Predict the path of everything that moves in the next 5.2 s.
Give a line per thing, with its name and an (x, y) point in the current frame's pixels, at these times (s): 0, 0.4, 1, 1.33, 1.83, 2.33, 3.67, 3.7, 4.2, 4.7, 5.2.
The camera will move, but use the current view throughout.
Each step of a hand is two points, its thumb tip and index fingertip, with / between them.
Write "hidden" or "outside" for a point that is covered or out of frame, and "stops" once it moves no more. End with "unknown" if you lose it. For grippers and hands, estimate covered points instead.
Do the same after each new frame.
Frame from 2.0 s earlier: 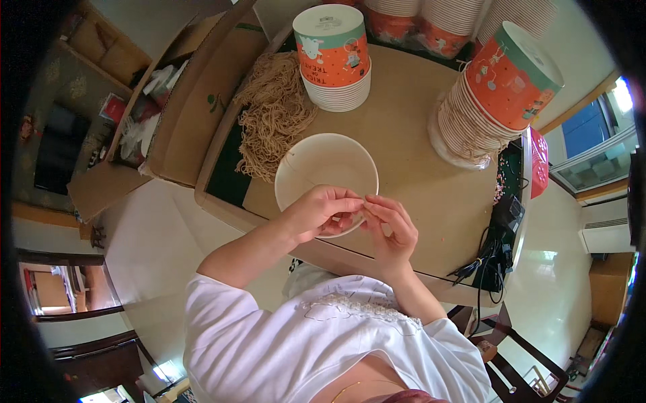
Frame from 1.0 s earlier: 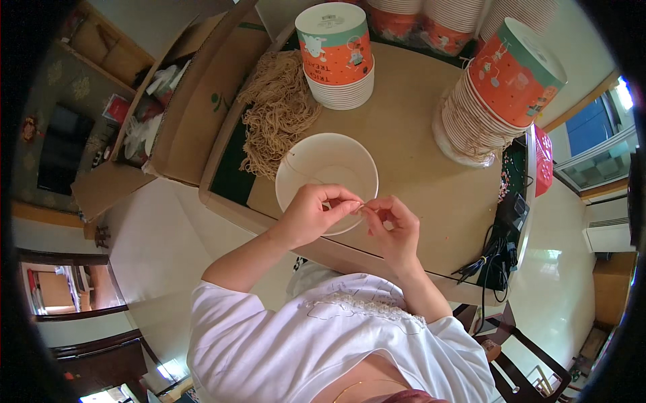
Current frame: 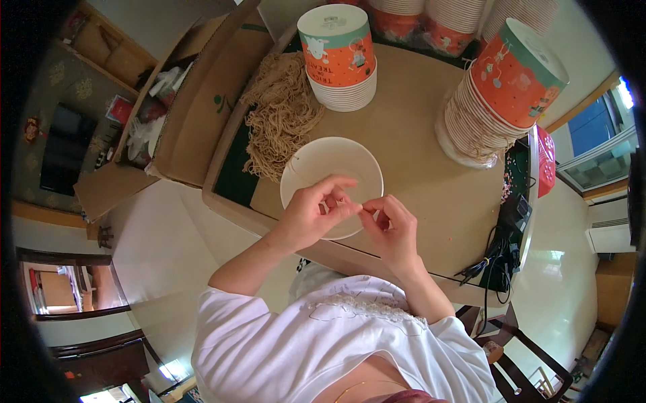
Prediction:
orange and green paper bucket: (332, 181) (332, 181) (332, 181) (332, 181) (342, 224) (356, 224) (367, 219) (366, 218) (371, 219) (372, 219) (382, 203)
twine handle string: (359, 207) (356, 207) (359, 209) (364, 211) (372, 225) (390, 215) (369, 177) (368, 176) (371, 170) hidden hidden
left hand: (352, 204)/(351, 200) (344, 208)/(344, 203) (353, 211)/(352, 207) (350, 217)/(347, 213) (363, 228)/(363, 232) (369, 243)/(367, 245) (335, 175)/(342, 176) (336, 174)/(342, 175) (347, 174)/(352, 178) (341, 188)/(347, 195) (333, 190)/(341, 179)
right hand: (361, 214)/(365, 210) (368, 213)/(371, 210) (366, 215)/(369, 213) (376, 210)/(378, 205) (379, 223)/(381, 219) (403, 201)/(408, 198) (411, 179)/(406, 183) (411, 178)/(407, 184) (410, 181)/(408, 187) (404, 197)/(401, 192) (418, 192)/(411, 193)

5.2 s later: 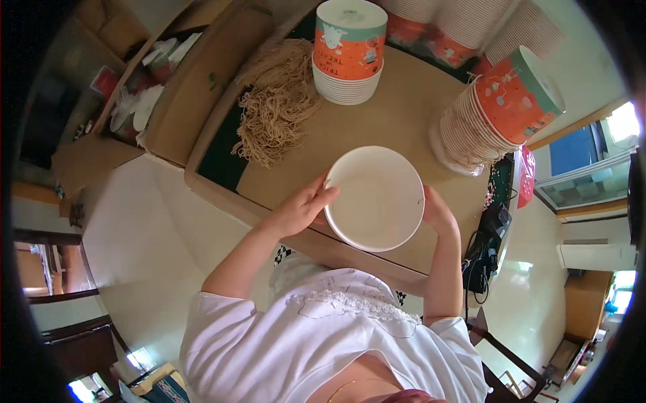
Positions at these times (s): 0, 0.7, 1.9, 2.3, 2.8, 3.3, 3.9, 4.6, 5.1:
orange and green paper bucket: (374, 198) (401, 133) (521, 95) stops
short stack of orange paper buckets: (350, 39) (350, 39) (350, 39) (350, 39) (350, 39) (350, 39) (350, 39) (344, 45) (356, 2)
left hand: (331, 181)/(335, 171) (317, 134)/(325, 120) (469, 92)/(475, 63) (506, 158)/(513, 146) unknown
right hand: (406, 192)/(399, 191) (469, 171)/(458, 139) (543, 139)/(547, 122) (545, 149)/(550, 134) unknown

